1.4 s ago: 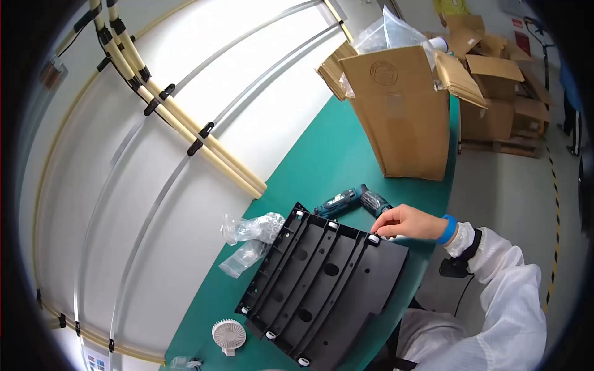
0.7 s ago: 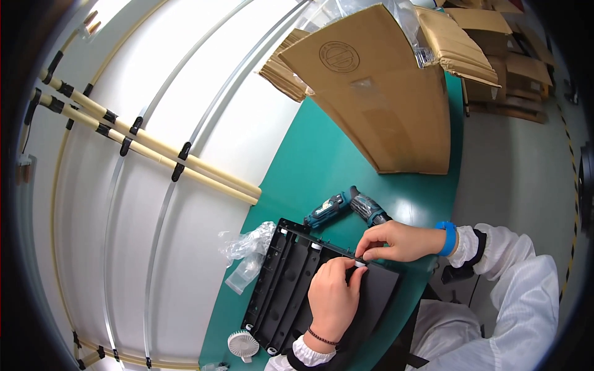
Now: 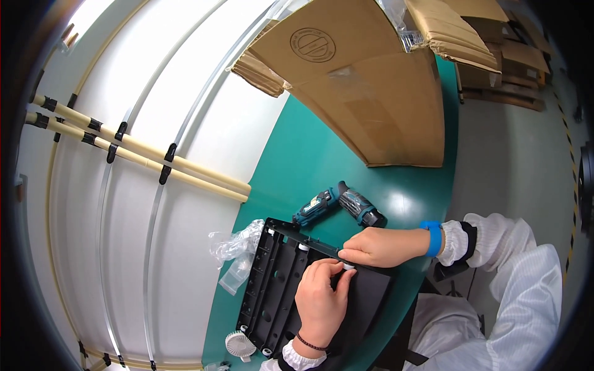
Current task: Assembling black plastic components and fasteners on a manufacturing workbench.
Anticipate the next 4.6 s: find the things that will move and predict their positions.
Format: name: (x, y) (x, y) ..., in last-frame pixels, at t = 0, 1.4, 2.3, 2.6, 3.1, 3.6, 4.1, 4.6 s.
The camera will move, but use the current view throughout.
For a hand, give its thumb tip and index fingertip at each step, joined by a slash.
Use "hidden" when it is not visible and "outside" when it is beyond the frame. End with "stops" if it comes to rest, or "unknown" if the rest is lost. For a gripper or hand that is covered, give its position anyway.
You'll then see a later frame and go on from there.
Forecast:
left hand: (351, 271)/(338, 270) (344, 270)/(337, 270) (306, 248)/(300, 238) (307, 246)/(300, 244) (308, 248)/(301, 247) (255, 318)/(246, 301) outside/(310, 367) (311, 367)/(312, 364)
right hand: (345, 262)/(354, 259) (353, 260)/(354, 258) (311, 238)/(314, 236) (309, 238)/(318, 238) (313, 241)/(314, 238) (359, 228)/(350, 222) outside (320, 370)/(308, 370)

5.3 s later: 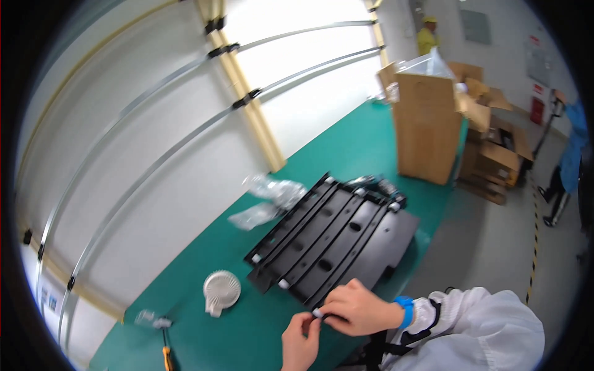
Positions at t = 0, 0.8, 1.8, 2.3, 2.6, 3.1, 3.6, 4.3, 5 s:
left hand: (316, 321)/(313, 320) (320, 319)/(317, 320) (287, 284)/(287, 286) (288, 285)/(285, 285) (275, 287)/(264, 281) (254, 321)/(258, 323) (263, 326)/(264, 327) (260, 333)/(262, 329) (250, 334)/(252, 331)
right hand: (331, 321)/(323, 314) (339, 319)/(328, 313) (303, 286)/(294, 283) (307, 289)/(297, 282) (315, 306)/(293, 290) outside/(328, 366) outside/(332, 370) outside outside

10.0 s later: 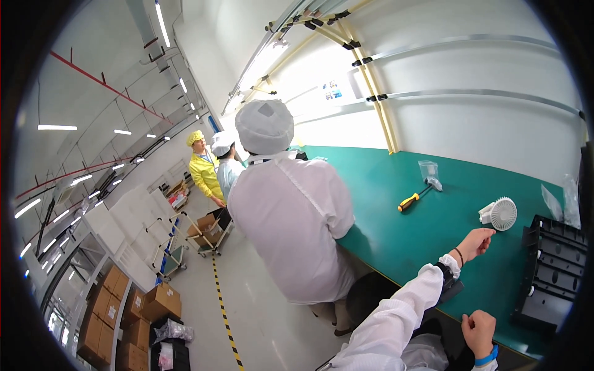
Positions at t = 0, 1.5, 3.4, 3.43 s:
left hand: (492, 230)/(494, 233) (494, 259)/(493, 263) stops
right hand: (466, 319)/(474, 326) (454, 330)/(464, 335) (460, 325)/(470, 332) (460, 325)/(469, 332)

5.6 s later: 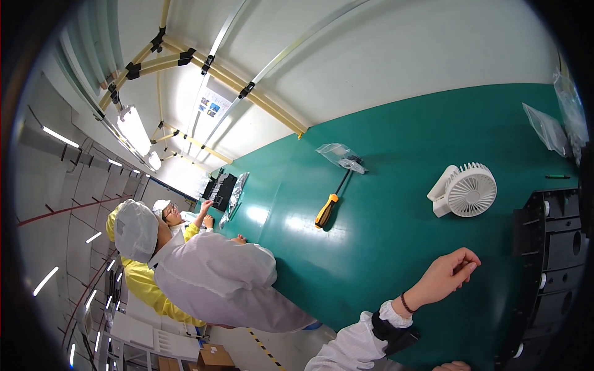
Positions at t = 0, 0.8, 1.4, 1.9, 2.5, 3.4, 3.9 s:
left hand: (472, 267)/(475, 265) (473, 267)/(475, 265) (474, 266)/(476, 264) (472, 263)/(474, 262) (462, 261)/(466, 259) (471, 253)/(474, 252) (479, 250)/(481, 249)
right hand: outside outside outside outside outside (420, 370)/outside (426, 368)/outside

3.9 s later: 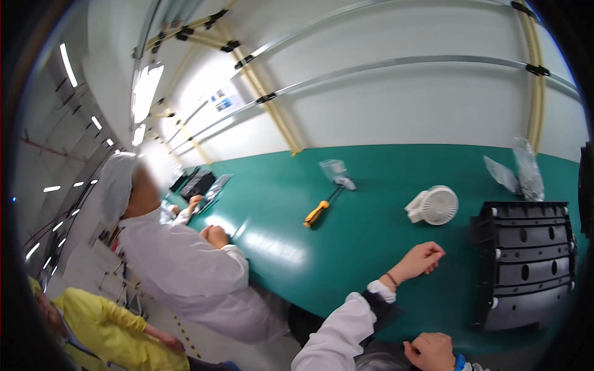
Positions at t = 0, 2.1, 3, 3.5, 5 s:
left hand: (439, 253)/(441, 254) (421, 246)/(427, 247) (420, 247)/(426, 248) (422, 247)/(428, 249) (473, 309)/(472, 302)
right hand: (408, 345)/(421, 349) (392, 346)/(402, 346) (394, 346)/(404, 346) (397, 348)/(408, 349) (485, 311)/(490, 309)

